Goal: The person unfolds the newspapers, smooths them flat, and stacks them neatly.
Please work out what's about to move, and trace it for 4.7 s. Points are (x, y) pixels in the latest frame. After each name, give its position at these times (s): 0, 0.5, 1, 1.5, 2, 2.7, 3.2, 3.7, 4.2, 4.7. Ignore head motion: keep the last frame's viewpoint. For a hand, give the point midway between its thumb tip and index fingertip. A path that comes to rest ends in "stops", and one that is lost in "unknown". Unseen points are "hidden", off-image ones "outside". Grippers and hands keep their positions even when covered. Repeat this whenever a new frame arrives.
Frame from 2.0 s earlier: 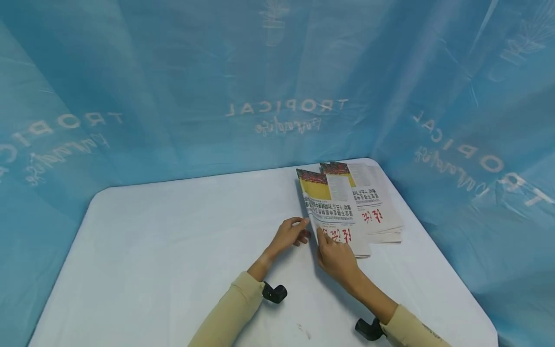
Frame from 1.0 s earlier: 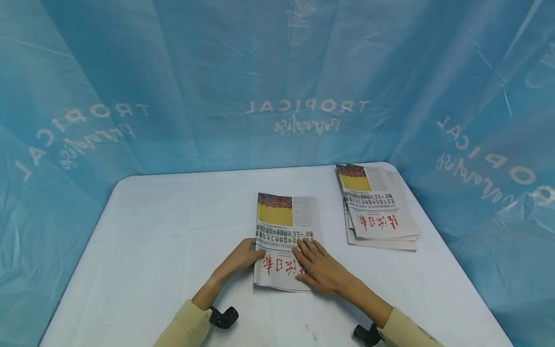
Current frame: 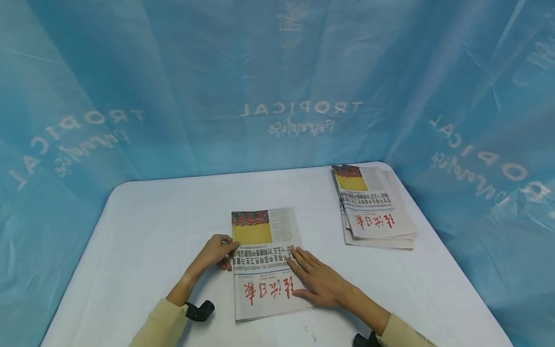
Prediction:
newspaper with red masthead: (269, 260) (268, 261) (267, 261) (268, 262) (269, 259) (266, 258) (268, 259) (267, 257) (260, 260) (253, 262)
left hand: (238, 247) (238, 221) (241, 216) (246, 215) (242, 216) (240, 216) (239, 215) (235, 213) unknown
right hand: (291, 276) (290, 276) (290, 276) (290, 276) (292, 272) (293, 257) (294, 264) (295, 264) unknown

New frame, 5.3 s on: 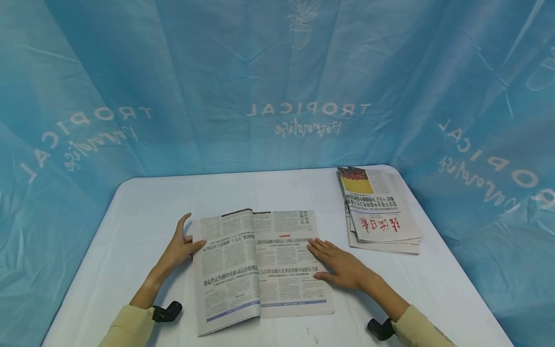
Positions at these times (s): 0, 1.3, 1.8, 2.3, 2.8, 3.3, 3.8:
left hand: (200, 228) (200, 250) (201, 252) (200, 253) (207, 252) (208, 253) unknown
right hand: (312, 261) (322, 246) (322, 247) (321, 247) (320, 249) (319, 252) unknown

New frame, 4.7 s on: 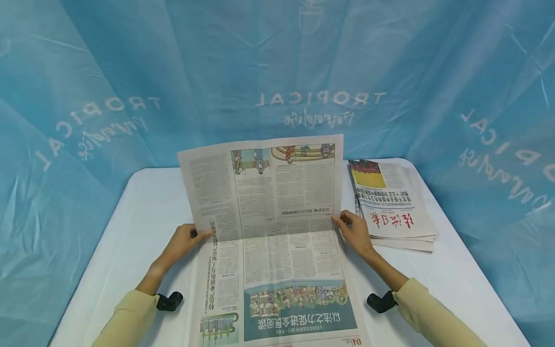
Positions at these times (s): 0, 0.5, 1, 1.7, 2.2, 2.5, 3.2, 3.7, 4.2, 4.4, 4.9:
newspaper with red masthead: (272, 237) (272, 239) (275, 247) (273, 247) (270, 248) (269, 248) (269, 248) (266, 248) (266, 249) (267, 248) (275, 249)
left hand: (211, 233) (212, 240) (212, 239) (207, 244) (261, 230) (299, 226) (331, 229) (325, 229) (313, 227) (308, 228) (279, 227)
right hand: (335, 220) (332, 221) (335, 230) (338, 246) (342, 253) (341, 258) (337, 261) (338, 259) (331, 240) (331, 241) (340, 240)

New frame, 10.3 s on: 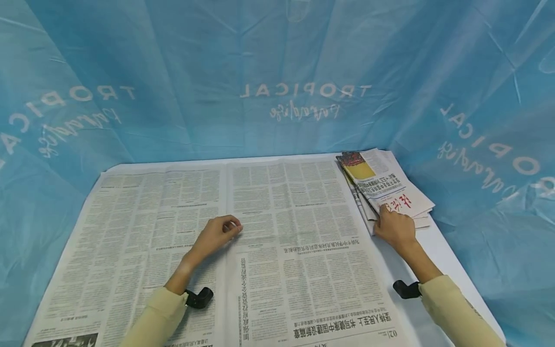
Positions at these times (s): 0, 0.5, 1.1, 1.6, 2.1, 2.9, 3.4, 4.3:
newspaper with red masthead: (382, 183) (382, 187) (380, 191) (379, 193) (371, 199) (339, 216) (327, 220) (313, 229)
left hand: (244, 228) (269, 225) (270, 224) (264, 221) (269, 212) (300, 211) (295, 207) (284, 216)
right hand: (385, 216) (384, 222) (382, 227) (379, 230) (368, 232) (328, 246) (315, 253) (304, 260)

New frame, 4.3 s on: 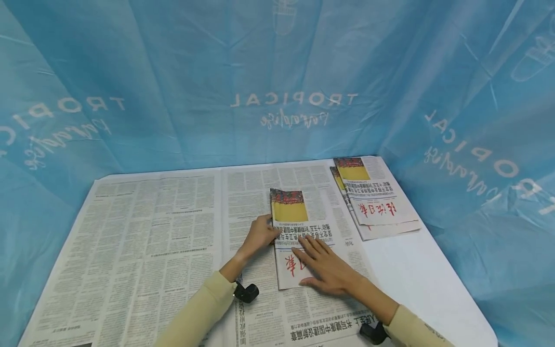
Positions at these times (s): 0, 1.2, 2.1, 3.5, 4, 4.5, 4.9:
newspaper with red masthead: (306, 233) (276, 247) (275, 251) (277, 254) (270, 253) (253, 263) (263, 268)
left hand: (277, 222) (244, 221) (249, 212) (246, 217) (238, 214) (229, 201) (210, 214)

